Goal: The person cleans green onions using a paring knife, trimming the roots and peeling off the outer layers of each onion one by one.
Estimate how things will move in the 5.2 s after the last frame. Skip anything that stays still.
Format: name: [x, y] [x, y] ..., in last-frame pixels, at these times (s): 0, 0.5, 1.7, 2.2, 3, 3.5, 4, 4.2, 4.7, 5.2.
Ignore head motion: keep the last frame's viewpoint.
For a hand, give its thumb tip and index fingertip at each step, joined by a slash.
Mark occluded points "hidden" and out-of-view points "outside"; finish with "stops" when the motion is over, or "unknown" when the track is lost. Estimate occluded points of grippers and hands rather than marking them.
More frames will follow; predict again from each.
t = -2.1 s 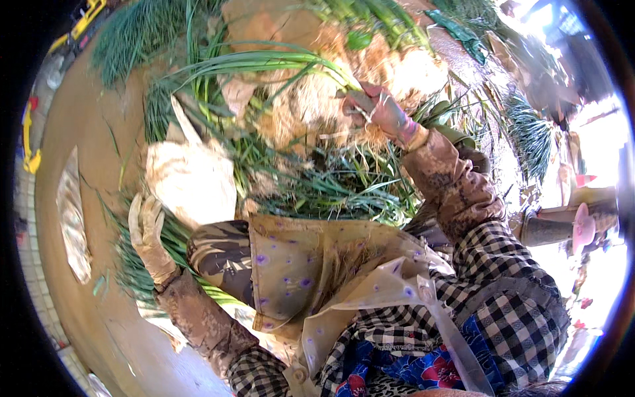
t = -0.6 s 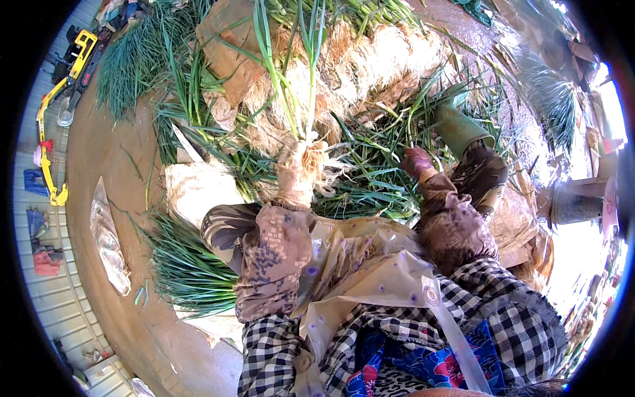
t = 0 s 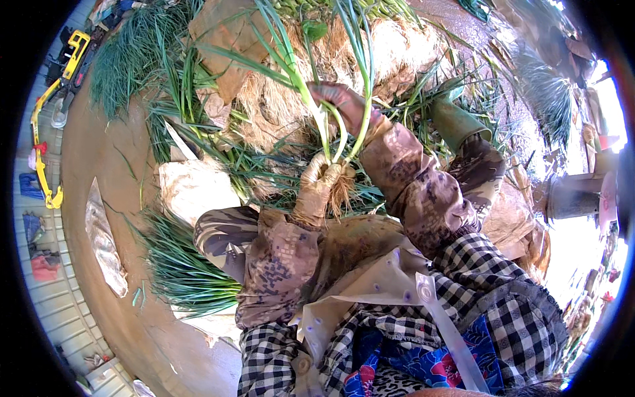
bunch of green onions: [329, 129] [308, 125] [311, 125] [301, 138] [207, 143] [230, 142] [241, 143] [248, 135] [259, 133] [274, 161]
pair of green onions: hidden hidden hidden hidden hidden [289, 15] [349, 33] [346, 49] [340, 45] [285, 107]
left hand: [340, 164]/[341, 160] [314, 153]/[313, 146] [311, 149]/[317, 139] [306, 142]/[311, 141] [206, 131]/[221, 108] [254, 132]/[268, 112] [267, 132]/[280, 112] [281, 128]/[290, 107] [297, 122]/[305, 105] [309, 155]/[314, 141]
right hand: [310, 89]/[307, 95] [327, 150]/[323, 142] [380, 145]/[377, 141] [344, 100]/[336, 113] [331, 139]/[330, 132] [317, 34]/[299, 14] [405, 82]/[399, 74] [381, 101]/[376, 94] [366, 81]/[364, 62] [339, 163]/[320, 143]

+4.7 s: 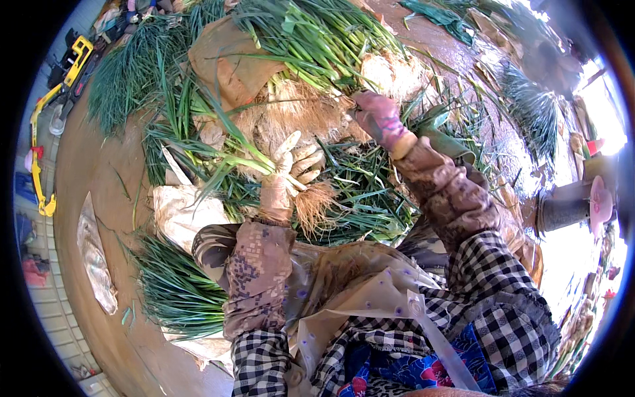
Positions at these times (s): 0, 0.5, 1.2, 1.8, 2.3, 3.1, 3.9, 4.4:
bunch of green onions: [253, 162] [266, 189] [278, 182] [273, 185] [276, 181] [239, 182] [232, 180] [281, 187]
pair of green onions: [327, 79] [277, 138] [282, 140] [272, 143] [273, 142] hidden hidden hidden
pair of green onions: hidden hidden hidden hidden hidden [303, 127] [331, 93] [306, 135]
left hand: [288, 152]/[295, 136] [299, 183]/[304, 171] [304, 185]/[303, 172] [314, 201]/[303, 191] [297, 189]/[300, 173] [265, 186]/[269, 168] [253, 175]/[265, 151] [317, 190]/[312, 172]
right hand: [351, 113]/[349, 95] [326, 190]/[309, 172] [376, 209]/[378, 204] [293, 191]/[295, 180] [354, 182]/[355, 175] [327, 152]/[325, 158] [355, 116]/[366, 109] [335, 197]/[339, 191]

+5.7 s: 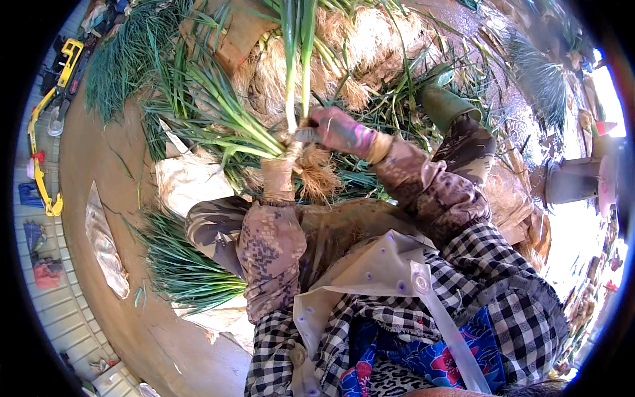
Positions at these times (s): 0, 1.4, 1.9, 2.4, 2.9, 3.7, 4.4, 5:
bunch of green onions: [268, 141] [284, 142] [280, 140] [279, 139] [268, 137] [261, 155] [257, 157] [265, 159]
pair of green onions: [298, 84] [308, 93] [340, 98] [299, 93] hidden hidden hidden hidden
pair of green onions: hidden hidden hidden [328, 50] [321, 47] [262, 105] [264, 115] [262, 121]
left hand: [297, 141]/[293, 132] [309, 141]/[315, 138] [302, 136]/[303, 136] [293, 146]/[302, 125] [303, 135]/[303, 118] [279, 150]/[288, 143] [275, 148]/[285, 141] [286, 151]/[293, 147]
right hand: [307, 122]/[296, 122] [317, 83]/[313, 85] [348, 69]/[339, 74] [291, 102]/[298, 97] [347, 92]/[349, 92] [268, 74]/[259, 88] [401, 95]/[396, 99] [274, 129]/[282, 135]

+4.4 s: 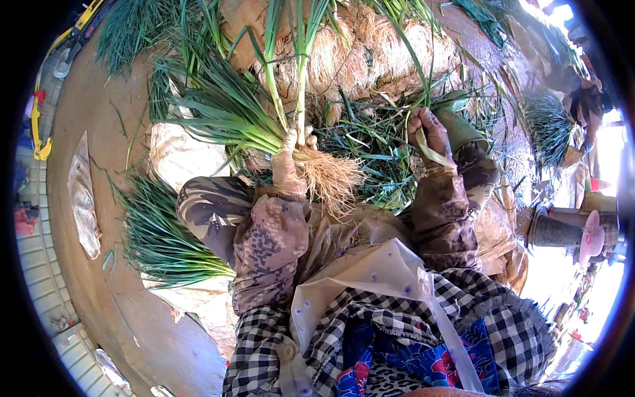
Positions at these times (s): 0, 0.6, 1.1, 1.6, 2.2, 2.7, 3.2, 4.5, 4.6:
bunch of green onions: [270, 136] [276, 140] [273, 141] [286, 137] [290, 140] [292, 138] [271, 140] [227, 118] [208, 116]
pair of green onions: [290, 94] [285, 100] [281, 106] [295, 100] [297, 106] [293, 106] [272, 103] hidden hidden
left hand: [291, 130]/[302, 126] [300, 136]/[307, 135] [296, 138]/[305, 137] [305, 139]/[312, 137] [307, 143]/[317, 137] [322, 145]/[322, 141] [297, 138]/[298, 141] [238, 164]/[255, 102] [222, 163]/[231, 100]
right hand: [424, 111]/[419, 113] [295, 111]/[300, 120] [395, 94]/[386, 105] [364, 121]/[361, 111] [326, 125]/[328, 130] [384, 105]/[378, 114] [417, 127]/[422, 108] [350, 150]/[352, 139] [344, 139]/[346, 129]

